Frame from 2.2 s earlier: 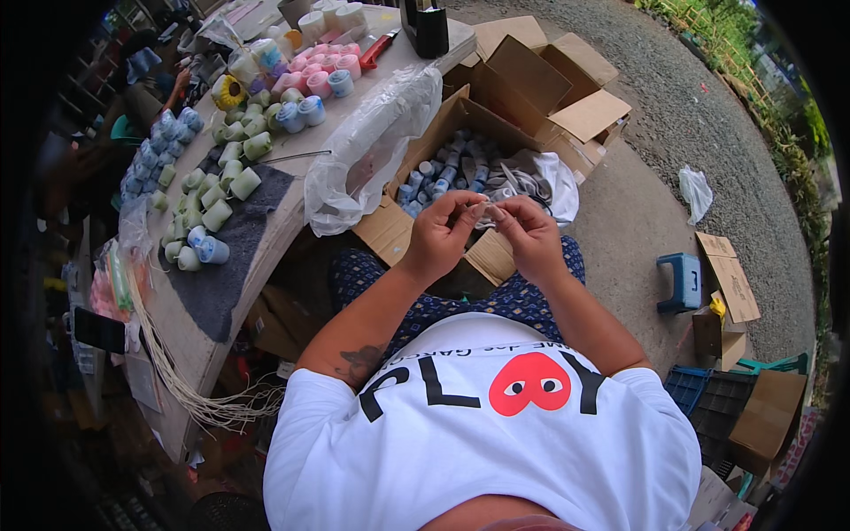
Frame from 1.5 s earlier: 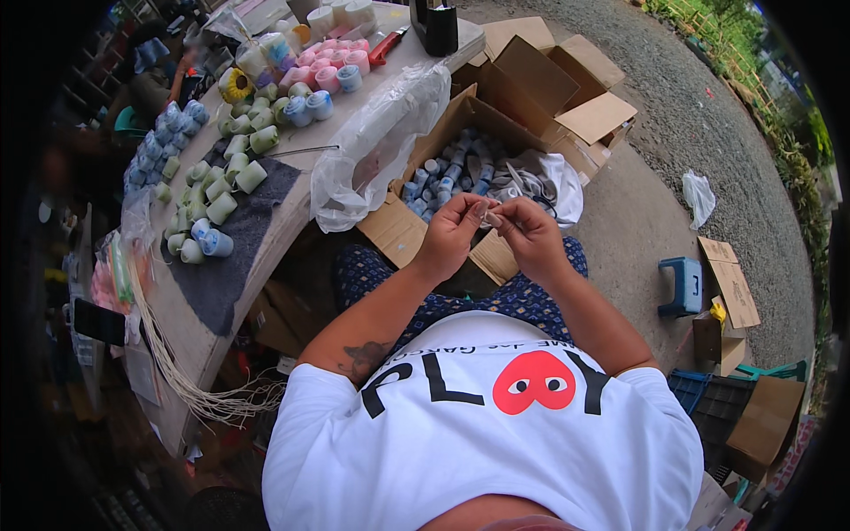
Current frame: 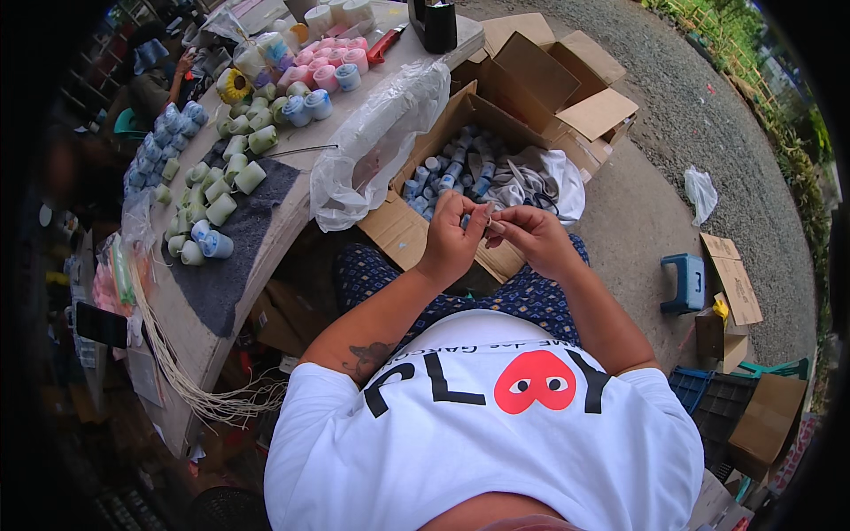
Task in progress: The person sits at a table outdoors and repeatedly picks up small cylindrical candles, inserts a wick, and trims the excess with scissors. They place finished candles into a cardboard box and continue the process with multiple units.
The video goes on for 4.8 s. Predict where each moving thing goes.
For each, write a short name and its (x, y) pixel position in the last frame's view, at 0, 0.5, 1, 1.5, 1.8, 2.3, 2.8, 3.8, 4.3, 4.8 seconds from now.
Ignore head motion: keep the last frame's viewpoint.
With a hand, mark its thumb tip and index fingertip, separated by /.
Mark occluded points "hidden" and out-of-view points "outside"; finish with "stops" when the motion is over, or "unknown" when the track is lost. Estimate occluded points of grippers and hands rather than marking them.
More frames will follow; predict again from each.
dark-handled scissors: (527, 187) (527, 187) (527, 187) hidden hidden hidden hidden (528, 195) (545, 165) (547, 196)
small blue and white candle: hidden hidden hidden hidden hidden hidden (491, 146) (466, 185) (464, 186) (461, 197)
left hand: (487, 209)/(478, 214) (484, 211)/(476, 214) (480, 206)/(475, 212) (475, 207)/(472, 213) (457, 165)/(456, 175) (472, 211)/(484, 243) (461, 214)/(482, 128) (487, 208)/(472, 181) (489, 204)/(479, 180) (485, 214)/(470, 181)
right hand: (496, 225)/(486, 223) (498, 225)/(496, 217) (491, 227)/(493, 212) (499, 226)/(504, 218) (497, 216)/(490, 193) (442, 216)/(443, 184) (477, 185)/(484, 135) (537, 207)/(543, 192) (538, 185)/(546, 130) (535, 217)/(559, 154)

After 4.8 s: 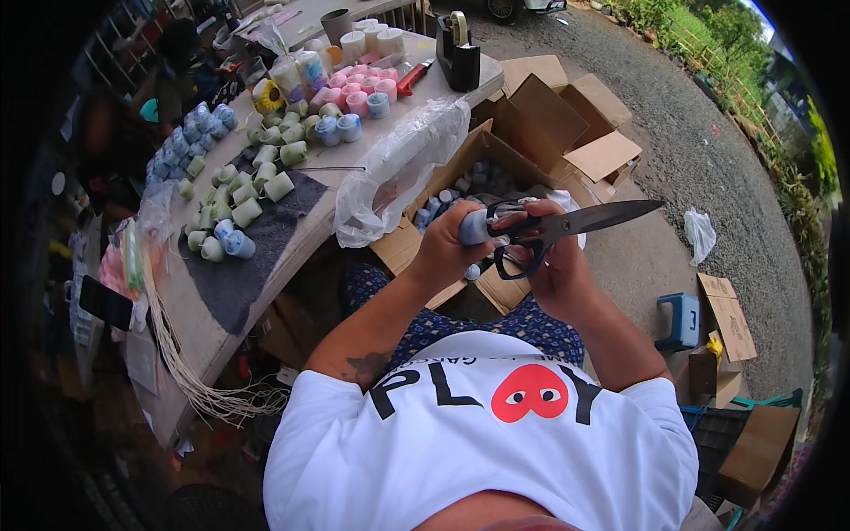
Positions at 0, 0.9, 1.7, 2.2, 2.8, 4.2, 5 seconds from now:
dark-handled scissors: (551, 228) (585, 199) (456, 253) (515, 240) (548, 217) (548, 230) (548, 230)
small blue and white candle: (475, 226) (426, 196) (402, 188) (342, 178) (279, 163) stops
small blue and white candle: (471, 272) (471, 272) (471, 272) (471, 272) (471, 272) (494, 193) (457, 214)
left hand: (494, 244)/(483, 213) (445, 199)/(452, 189) (382, 176)/(408, 149) (314, 159)/(356, 183) (355, 142)/(383, 148) (433, 233)/(427, 226) (450, 194)/(457, 193)
right hand: (540, 246)/(563, 193) (548, 235)/(546, 180) (458, 271)/(448, 278) (505, 256)/(506, 253) (542, 238)/(559, 225) (597, 114)/(574, 103) (537, 188)/(536, 183)

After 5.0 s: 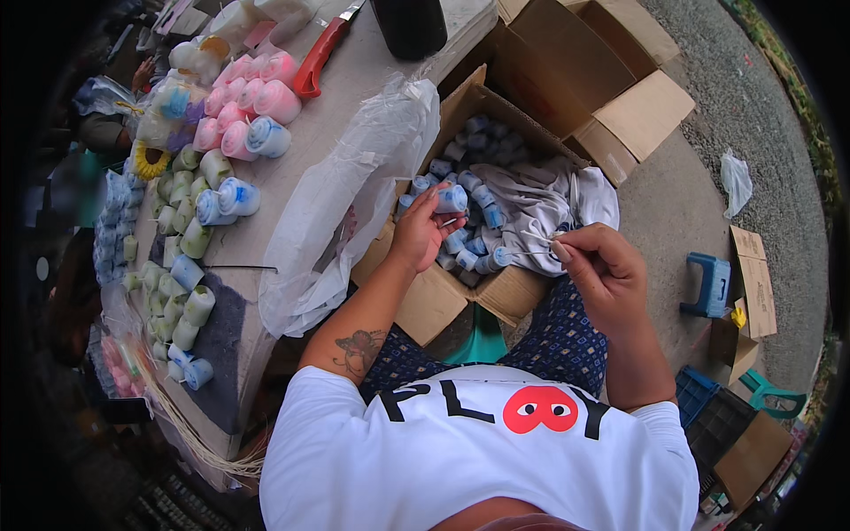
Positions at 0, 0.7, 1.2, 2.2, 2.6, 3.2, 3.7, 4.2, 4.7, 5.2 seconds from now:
small blue and white candle: (450, 199) (441, 335) (444, 342) (466, 343) (477, 333) (490, 349) (477, 334) (488, 329) hidden hidden
left hand: (433, 195)/(445, 186) (412, 316)/(453, 307) (411, 326)/(446, 307) (442, 347)/(448, 313) (481, 362)/(468, 318) (498, 345)/(495, 322) (487, 343)/(488, 314) (494, 341)/(494, 335) (490, 330)/(485, 322) (495, 344)/(490, 334)
right hand: (560, 255)/(558, 244) (491, 375)/(491, 368) (492, 383)/(495, 378) (496, 349)/(500, 343) (498, 334)/(500, 322) (503, 358)/(498, 353) (534, 352)/(526, 347) (516, 325)/(505, 310) (503, 336)/(503, 328) (516, 334)/(514, 327)

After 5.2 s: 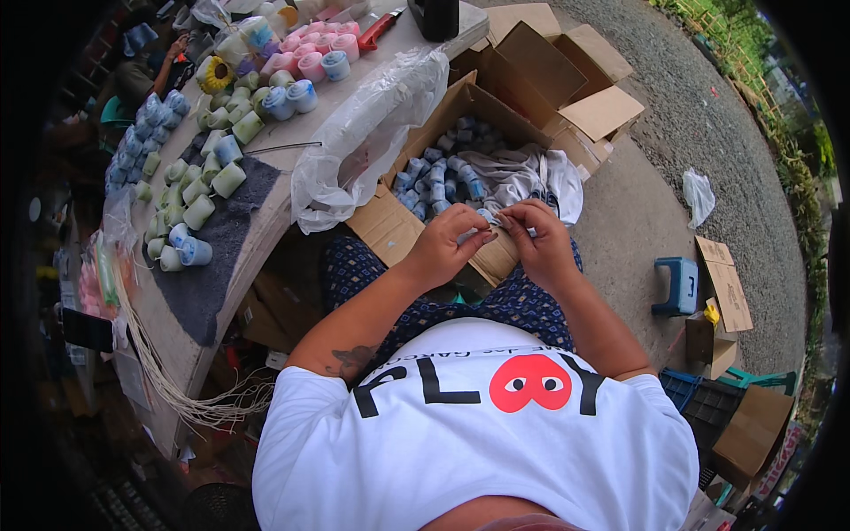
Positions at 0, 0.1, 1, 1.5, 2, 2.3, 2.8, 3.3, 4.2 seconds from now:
left hand: (488, 235)/(484, 226) (485, 230)/(480, 222) (489, 215)/(492, 227) (483, 216)/(486, 223) stops
right hand: (506, 221)/(504, 216) (507, 223)/(506, 218) (495, 226)/(496, 222) (494, 220)/(488, 225) (493, 230)/(484, 235) (487, 227)/(487, 229) (490, 229)/(489, 228) (492, 234)/(489, 228) (506, 226)/(499, 214)

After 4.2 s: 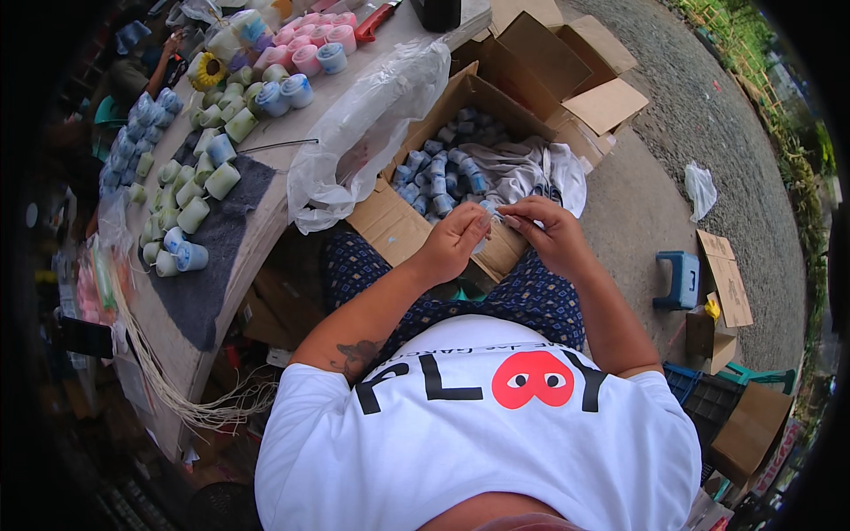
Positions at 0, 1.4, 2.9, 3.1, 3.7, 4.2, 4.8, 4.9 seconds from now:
small blue and white candle: (479, 244) (483, 252) hidden hidden (460, 253) (462, 258) stops
left hand: (486, 219)/(489, 236) (487, 228)/(494, 237) (478, 211)/(485, 219) (477, 214)/(483, 225) (475, 235)/(477, 249) (478, 242)/(477, 256) (479, 250)/(481, 260) (480, 247)/(486, 237)
right hand: (510, 224)/(503, 212) (504, 226)/(500, 218) (491, 213)/(494, 207) (493, 215)/(497, 207) (494, 244)/(490, 236) (499, 248)/(496, 237) (500, 259)/(497, 244) (496, 264)/(491, 222)

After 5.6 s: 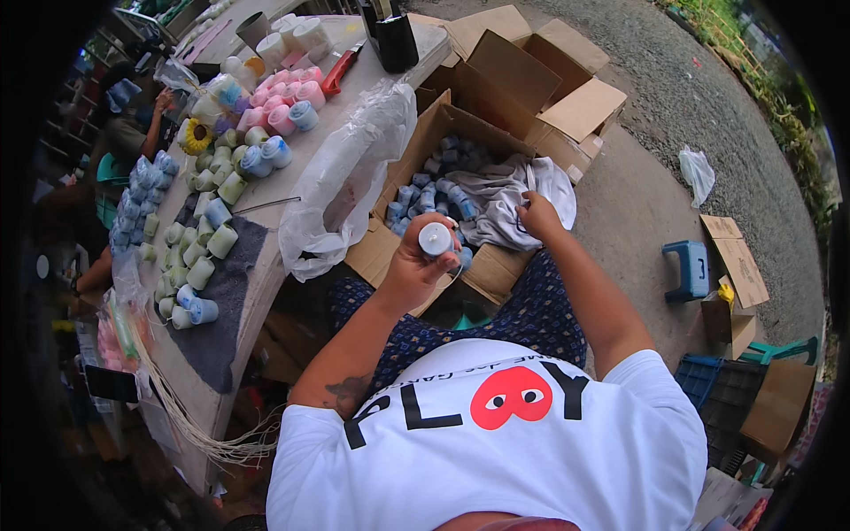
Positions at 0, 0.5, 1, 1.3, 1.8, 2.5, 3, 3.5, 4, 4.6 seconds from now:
dark-handled scissors: (530, 196) (534, 203) (474, 223) (504, 224) (496, 226) (513, 230) (531, 204) stops
small blue and white candle: (436, 240) (441, 233) (443, 229) (445, 233) (436, 238) (387, 215) (393, 233) (403, 228) hidden hidden
string of blue candles on a wick: (428, 199) (428, 199) (428, 199) (428, 199) (428, 199) (428, 199) (428, 199) (428, 199) (456, 194) (439, 187)
left hand: (457, 263)/(449, 226) (464, 251)/(449, 219) (465, 233)/(449, 218) (464, 239)/(449, 221) (462, 243)/(448, 227) (376, 199)/(394, 201) (408, 230)/(401, 230) (410, 232)/(393, 219) (365, 310)/(351, 287) (361, 317)/(338, 299)
right hand: (515, 212)/(521, 197) (530, 204)/(529, 197) (488, 238)/(498, 183) (504, 244)/(525, 185) (480, 247)/(492, 193) (503, 249)/(499, 232) (536, 206)/(542, 198) (461, 224)/(476, 206) (478, 176)/(487, 161) (457, 134)/(476, 119)

